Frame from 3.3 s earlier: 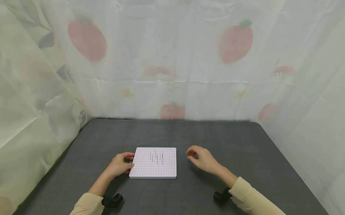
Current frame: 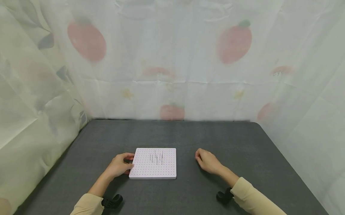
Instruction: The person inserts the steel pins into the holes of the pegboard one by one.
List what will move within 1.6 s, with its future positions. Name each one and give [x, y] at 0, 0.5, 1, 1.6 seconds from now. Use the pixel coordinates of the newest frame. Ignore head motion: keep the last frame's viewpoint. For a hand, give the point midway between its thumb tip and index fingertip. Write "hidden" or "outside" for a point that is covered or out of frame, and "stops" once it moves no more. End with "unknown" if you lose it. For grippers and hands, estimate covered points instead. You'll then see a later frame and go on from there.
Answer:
right hand: [192, 159] [187, 157] [179, 154] unknown

